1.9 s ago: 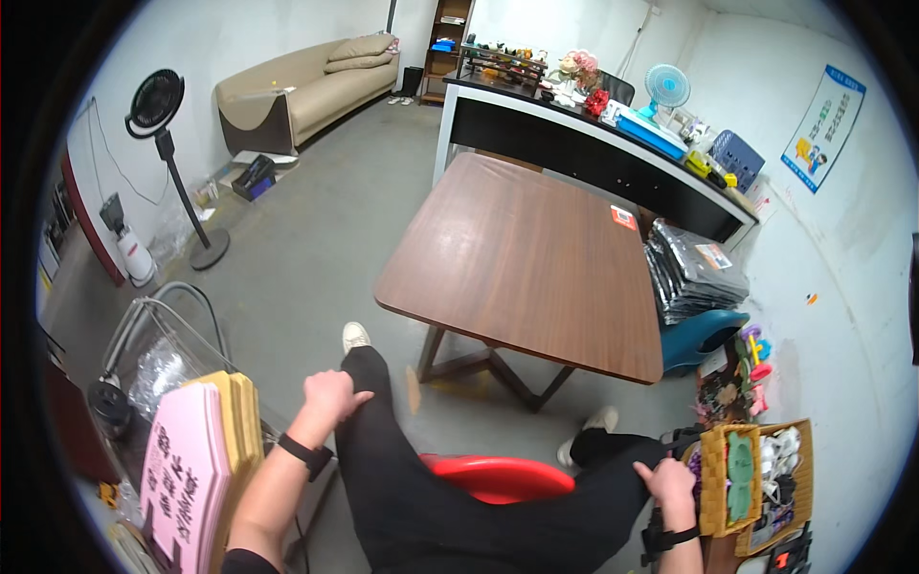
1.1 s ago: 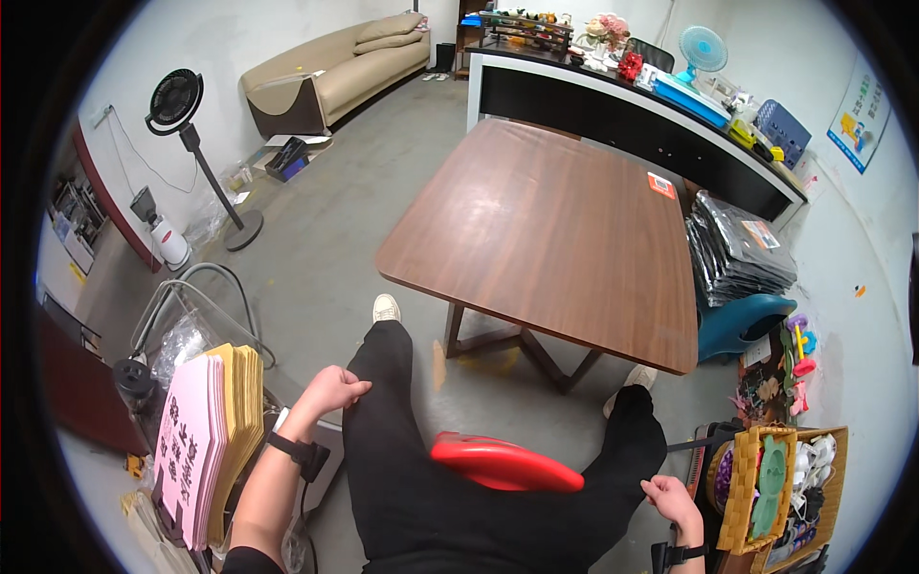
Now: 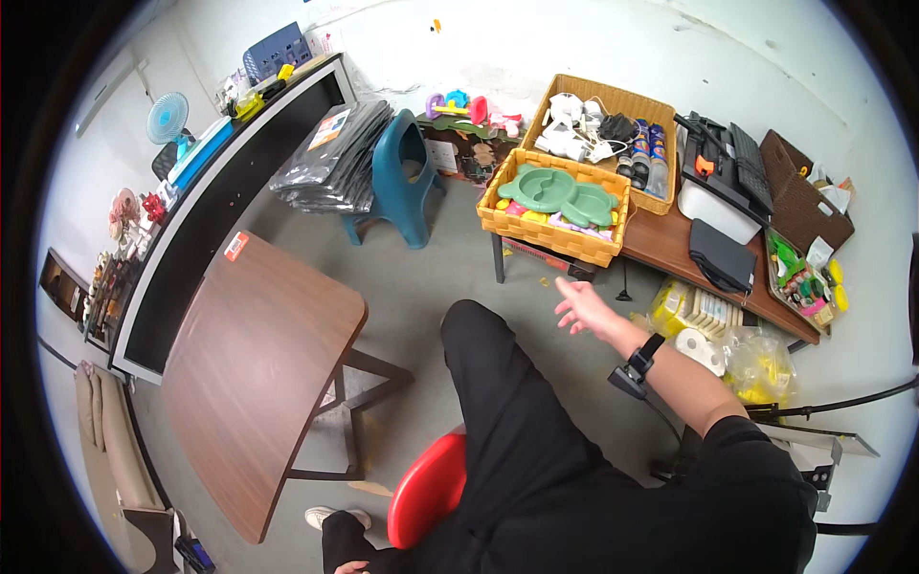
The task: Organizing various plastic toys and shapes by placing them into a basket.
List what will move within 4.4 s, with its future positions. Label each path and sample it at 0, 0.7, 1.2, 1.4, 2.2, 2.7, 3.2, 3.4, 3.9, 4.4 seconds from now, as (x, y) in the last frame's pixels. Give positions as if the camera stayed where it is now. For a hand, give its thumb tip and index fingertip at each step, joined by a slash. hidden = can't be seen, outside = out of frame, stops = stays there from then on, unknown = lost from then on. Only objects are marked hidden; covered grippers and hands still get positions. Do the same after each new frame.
yellow woven basket: (554, 208) (542, 209) (294, 251) (244, 326) (237, 361) stops
green bear-shaped plate: (557, 195) (546, 196) (292, 236) (233, 316) (223, 362) stops
red plastic chair: (428, 488) (428, 488) (428, 488) (428, 488) (405, 488) (418, 487) stops
pile of colorful plastic toys: (547, 217) (537, 219) (309, 281) (255, 354) (235, 398) stops
left hand: (365, 572)/(367, 563) (338, 542)/(337, 535) (300, 510)/(299, 505) (313, 520)/(311, 514) (397, 527)/(377, 509) (327, 507)/(335, 502) (272, 546)/(287, 539) (270, 547)/(280, 539) (269, 555)/(277, 545) (377, 548)/(361, 529)
right hand: (550, 279)/(555, 288) (580, 231)/(563, 235) (407, 227)/(390, 249) (314, 284)/(315, 315) (398, 472)/(389, 438) (363, 422)/(370, 406) (369, 319)/(378, 335) (368, 313)/(372, 331) (371, 304)/(374, 326) (410, 467)/(411, 446)

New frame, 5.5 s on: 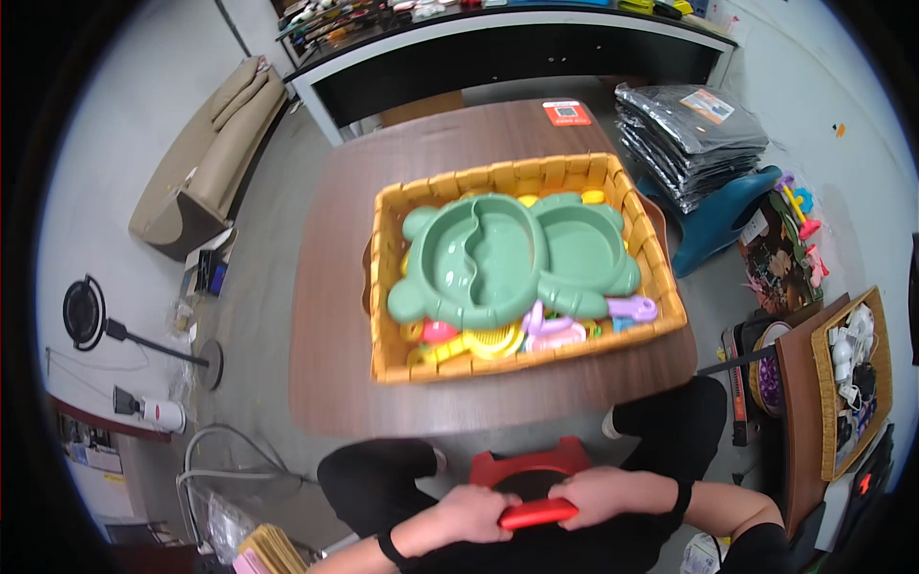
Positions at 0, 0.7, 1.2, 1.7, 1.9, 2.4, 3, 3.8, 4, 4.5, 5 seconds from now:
yellow woven basket: (520, 267) (520, 267) (520, 267) (483, 271) stops
green bear-shaped plate: (511, 261) (511, 261) (511, 261) (469, 272) (456, 279) (461, 278) (718, 267) (794, 392) (808, 400) stops
red plastic chair: (534, 502) (528, 476) stops
pile of colorful plastic toys: (505, 336) (505, 336) (505, 336) (485, 344) (478, 351) (492, 282) stops
left hand: (505, 535)/(513, 504) (495, 518)/(501, 475) (402, 359)/(364, 325) (391, 398)/(352, 350) (381, 390)/(338, 332) (363, 411)/(354, 377) (372, 385)/(364, 346) (381, 363)/(376, 333) (400, 379)/(401, 347) (370, 365)/(333, 324) (379, 333)/(345, 293)
right hand: (554, 529)/(550, 505) (558, 503)/(548, 463) (683, 310)/(696, 274) (616, 335)/(625, 313) (638, 307)/(658, 251) (545, 344)/(531, 300) (667, 352)/(683, 310) (772, 443)/(787, 434) (797, 441)/(815, 427) (672, 316)/(682, 268) (623, 268)/(635, 235)

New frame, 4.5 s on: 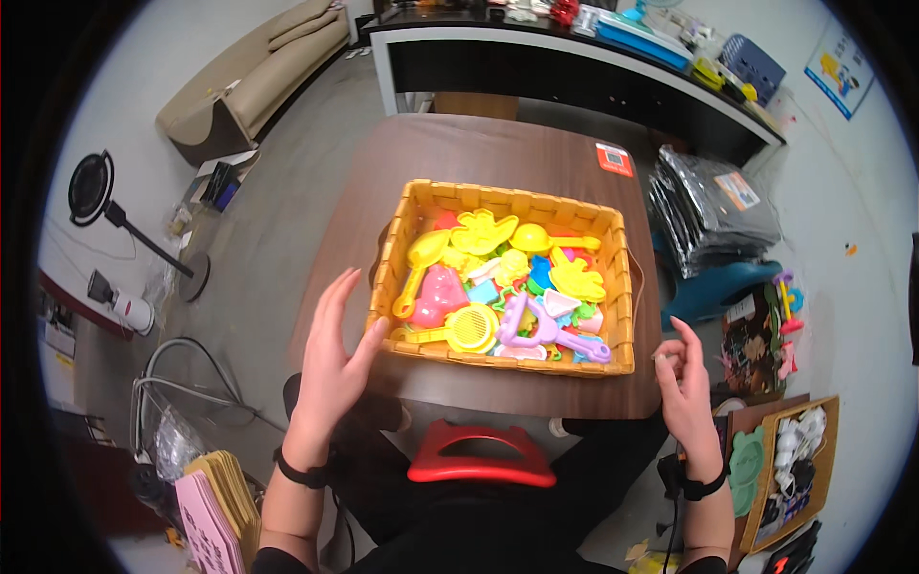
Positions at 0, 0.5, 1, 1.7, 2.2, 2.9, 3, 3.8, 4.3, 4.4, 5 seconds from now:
yellow woven basket: (503, 280) (502, 276) (508, 269) (516, 161) (514, 157) (515, 153) (516, 151) (514, 170) (513, 198) (513, 209) (503, 251)
yellow rabbit sand mold: (576, 277) (580, 277) (579, 269) (582, 201) (564, 223) (564, 228) (565, 227) hidden hidden hidden hidden
yellow duck sand mold: (484, 231) (482, 228) (489, 219) (484, 168) (463, 334) stops
yellow toy ladle: (546, 240) (549, 239) (551, 230) (551, 172) (535, 233) stops
pile of colorful plastic toys: (501, 287) (503, 285) (507, 277) (513, 182) (511, 197) (507, 211) (508, 210) (504, 241) (501, 269) stops
left hand: (377, 325)/(353, 277) (392, 298)/(368, 251) (394, 251)/(388, 242) (394, 168)/(394, 141) (384, 181)/(374, 142) (389, 215)/(377, 166) (390, 216)/(379, 166) (375, 248)/(359, 180) (396, 266)/(403, 206) (382, 267)/(392, 214) (347, 247)/(376, 244)
right hand: (648, 359)/(668, 323) (618, 307)/(635, 282) (613, 267)/(619, 280) (609, 182)/(614, 179) (605, 191)/(611, 193) (609, 213)/(615, 207) (609, 215)/(615, 209) (598, 230)/(608, 221) (599, 256)/(599, 243) (598, 264)/(598, 245) (577, 303)/(583, 269)

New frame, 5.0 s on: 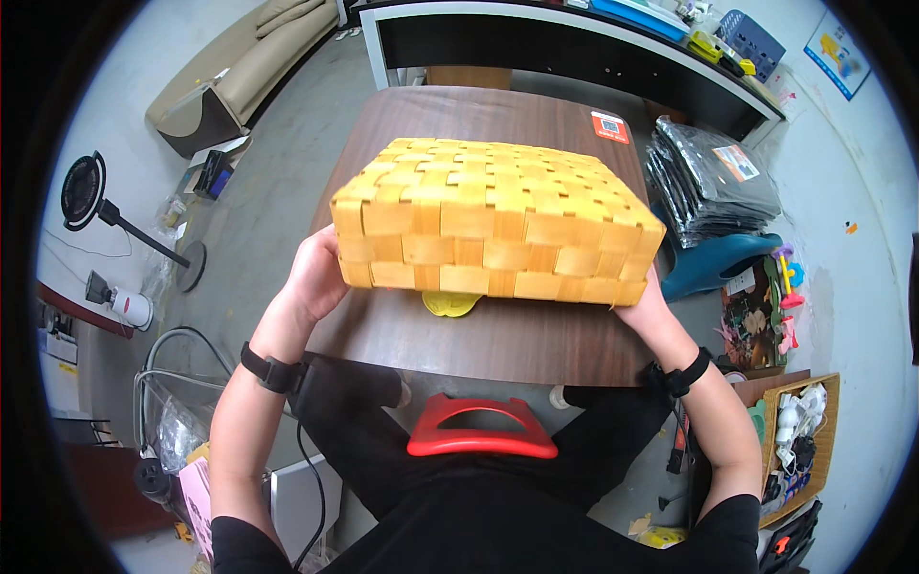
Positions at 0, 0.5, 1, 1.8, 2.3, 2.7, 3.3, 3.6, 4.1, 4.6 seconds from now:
yellow woven basket: (495, 218) (491, 228) (487, 220) (481, 209) (489, 188) (484, 188) (491, 173) (522, 129) (533, 65) (491, 96)
left hand: (339, 222)/(369, 217) (341, 211)/(377, 216) (331, 217)/(364, 210) (327, 222)/(347, 209) (320, 213)/(337, 197) (313, 209)/(332, 193) (314, 189)/(341, 174) (296, 118)/(353, 110) (355, 83)/(388, 89) (384, 95)/(384, 75)
right hand: (572, 270)/(577, 236) (567, 283)/(569, 233) (563, 278)/(570, 223) (555, 270)/(568, 205) (563, 263)/(575, 194) (561, 260)/(575, 192) (570, 247)/(591, 188) (612, 188)/(616, 164) (619, 78)/(621, 107) (556, 87)/(570, 77)

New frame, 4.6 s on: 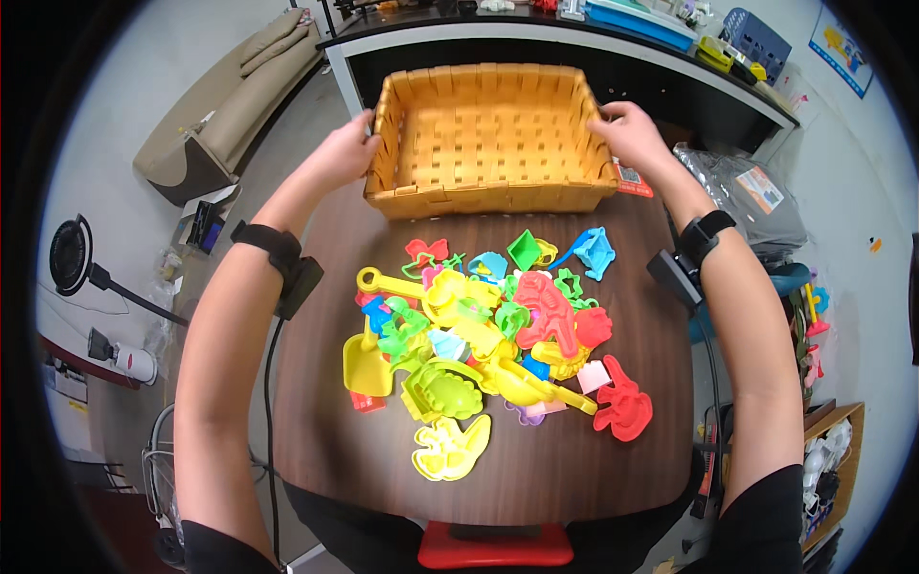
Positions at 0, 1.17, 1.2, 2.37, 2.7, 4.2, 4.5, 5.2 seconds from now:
yellow woven basket: (490, 141) (525, 230) (496, 233) (683, 443) stops
yellow rabbit sand mold: (560, 354) (560, 354) (560, 354) (560, 354) (560, 354) (560, 354) (656, 434) (667, 442)
red rabbit sand mold: (622, 400) (622, 400) (622, 400) (639, 386) (650, 396) (736, 545) stops
left hand: (366, 149)/(365, 124) (378, 211)/(370, 175) (363, 214)/(354, 179) (530, 453)/(544, 420) (525, 465)/(541, 430) (531, 503)/(544, 482) (537, 497)/(552, 475) (547, 495)/(567, 475)
right hand: (565, 123)/(580, 109) (592, 220)/(611, 189) (573, 217)/(594, 188) (610, 334)/(604, 313) (614, 333)/(610, 319) (649, 434)/(647, 405) (646, 422)/(642, 402) (642, 417)/(645, 390)

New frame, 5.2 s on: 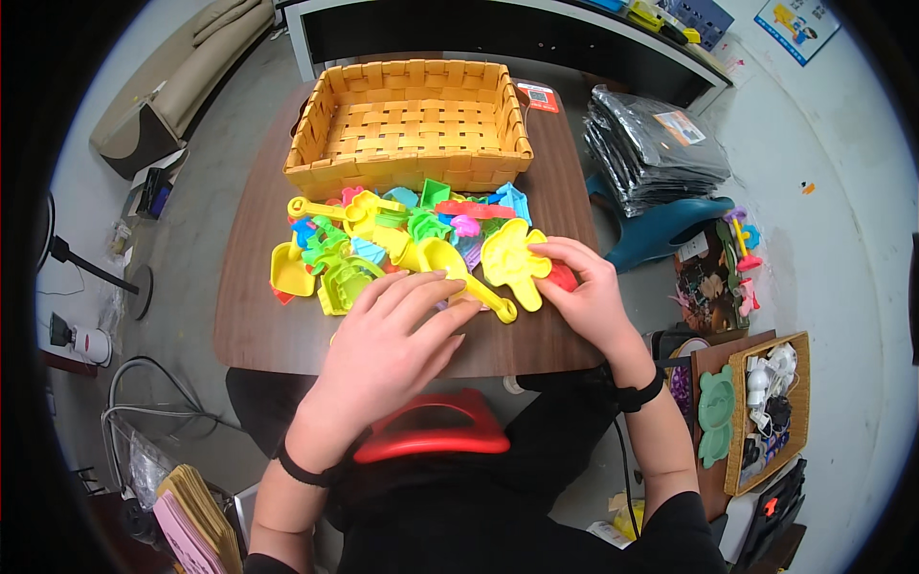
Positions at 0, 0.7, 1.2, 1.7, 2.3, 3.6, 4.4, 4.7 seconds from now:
yellow rabbit sand mold: (514, 261) (568, 174) (448, 143) stops
red rabbit sand mold: (561, 276) (561, 276) (561, 276) (569, 271) (540, 145) (476, 142) stops
yellow duck sand mold: (348, 328) (348, 328) (348, 328) (348, 328) (348, 328) (348, 328) (367, 319) (380, 314)
left hand: (420, 337)/(431, 308) (417, 336)/(429, 309) (436, 321)/(448, 294) (434, 333)/(450, 309) (420, 325)/(436, 304) (325, 397)/(337, 372) (374, 365)/(382, 343) (382, 360)/(390, 342)
right hand: (515, 277)/(511, 248) (528, 238)/(525, 202) (467, 150)/(463, 117) (562, 291)/(588, 264) (541, 154)/(548, 159) (525, 216)/(529, 198) (433, 346)/(437, 324) (418, 320)/(424, 299)

